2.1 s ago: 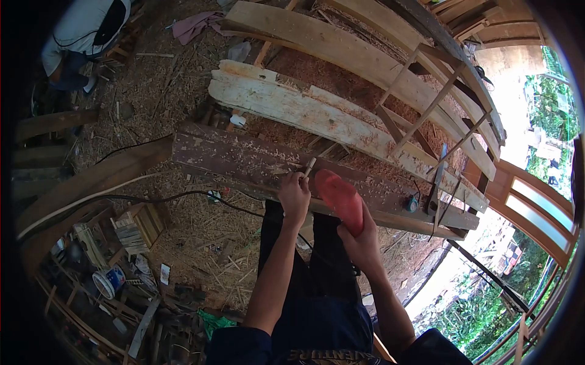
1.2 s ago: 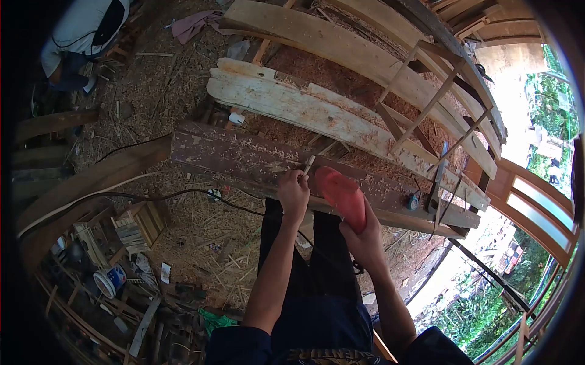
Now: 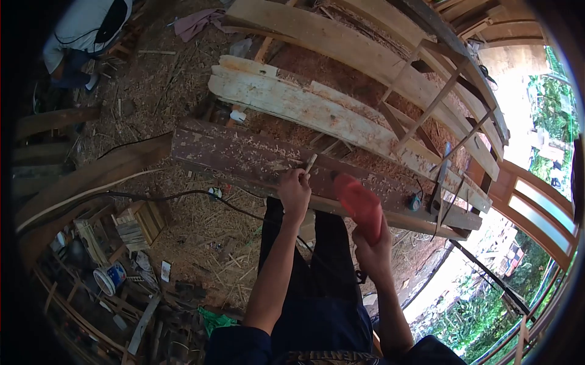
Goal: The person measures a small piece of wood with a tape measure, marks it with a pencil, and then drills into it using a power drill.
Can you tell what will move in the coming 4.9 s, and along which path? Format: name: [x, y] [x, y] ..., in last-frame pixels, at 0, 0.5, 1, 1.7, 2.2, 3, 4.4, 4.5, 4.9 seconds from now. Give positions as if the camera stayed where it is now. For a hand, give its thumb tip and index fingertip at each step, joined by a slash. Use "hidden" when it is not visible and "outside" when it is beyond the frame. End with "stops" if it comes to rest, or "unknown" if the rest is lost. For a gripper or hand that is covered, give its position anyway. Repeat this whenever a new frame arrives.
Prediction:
red power drill: [361, 206] [362, 206] [370, 208] [379, 217] [374, 215] [373, 216] stops
thin wooden stick: [305, 173] [309, 184] [305, 178] [318, 179] stops
left hand: [307, 176]/[302, 175] [311, 176]/[309, 175] [310, 179]/[311, 179] [329, 181]/[333, 171] [331, 179]/[331, 176] stops
right hand: [356, 233]/[372, 204] [358, 241]/[369, 211] [366, 242]/[375, 214] [374, 246]/[384, 220] [370, 242]/[382, 215] [369, 244]/[380, 216] [370, 242]/[381, 216] [372, 241]/[385, 214] [369, 244]/[385, 212]

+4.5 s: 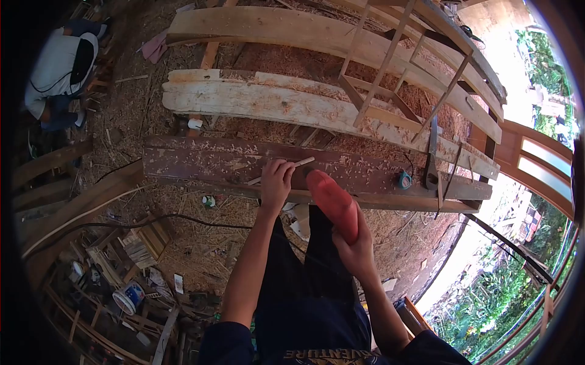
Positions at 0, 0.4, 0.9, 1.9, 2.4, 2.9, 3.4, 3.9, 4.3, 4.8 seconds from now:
red power drill: [335, 203] [328, 204] [319, 203] [324, 198] stops
right hand: [337, 232]/[350, 199] [333, 236]/[346, 197] [322, 236]/[336, 192] [314, 231]/[333, 196] [318, 229]/[335, 201] [316, 229]/[334, 198] stops

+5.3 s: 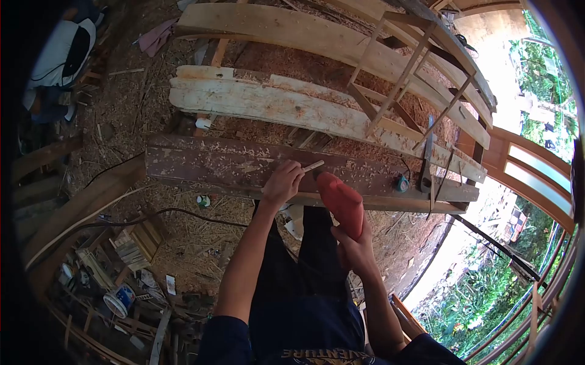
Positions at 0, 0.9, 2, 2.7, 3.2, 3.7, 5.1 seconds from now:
right hand: [334, 230]/[348, 203] [333, 229]/[347, 200] [333, 235]/[346, 205] [333, 234]/[343, 215] [333, 236]/[345, 212] [338, 232]/[349, 209] [335, 238]/[351, 208]

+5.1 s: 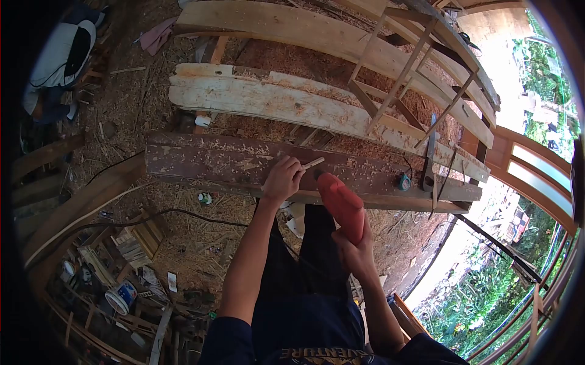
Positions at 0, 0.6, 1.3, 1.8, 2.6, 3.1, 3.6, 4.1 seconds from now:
red power drill: [344, 204] [340, 204] [358, 208] [360, 211] [367, 212] [369, 208] [361, 207] [352, 205]
thin wooden stick: [293, 172] [294, 171] [293, 172] [274, 159] [302, 169] [314, 174] [310, 179] [312, 179]
left hand: [303, 171]/[300, 172] [303, 170]/[300, 171] [299, 170]/[298, 167] [282, 162]/[283, 153] [304, 172]/[302, 160] [319, 177]/[313, 166] [310, 176]/[304, 167] [310, 177]/[304, 166]
right hand: [334, 237]/[350, 207] [331, 238]/[348, 204] [348, 243]/[363, 214] [353, 244]/[366, 215] [361, 244]/[372, 214] [363, 239]/[373, 210] [356, 236]/[365, 214] [348, 236]/[357, 211]

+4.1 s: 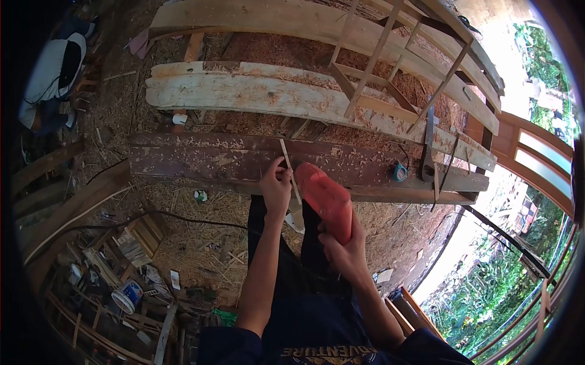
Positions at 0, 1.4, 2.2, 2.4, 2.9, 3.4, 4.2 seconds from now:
red power drill: [327, 200] [322, 198] [318, 194] [318, 193] [318, 191] [323, 189] [317, 190]
right hand: [322, 234]/[333, 206] [319, 232]/[333, 195] [310, 227]/[332, 190] [311, 227]/[332, 190] stops

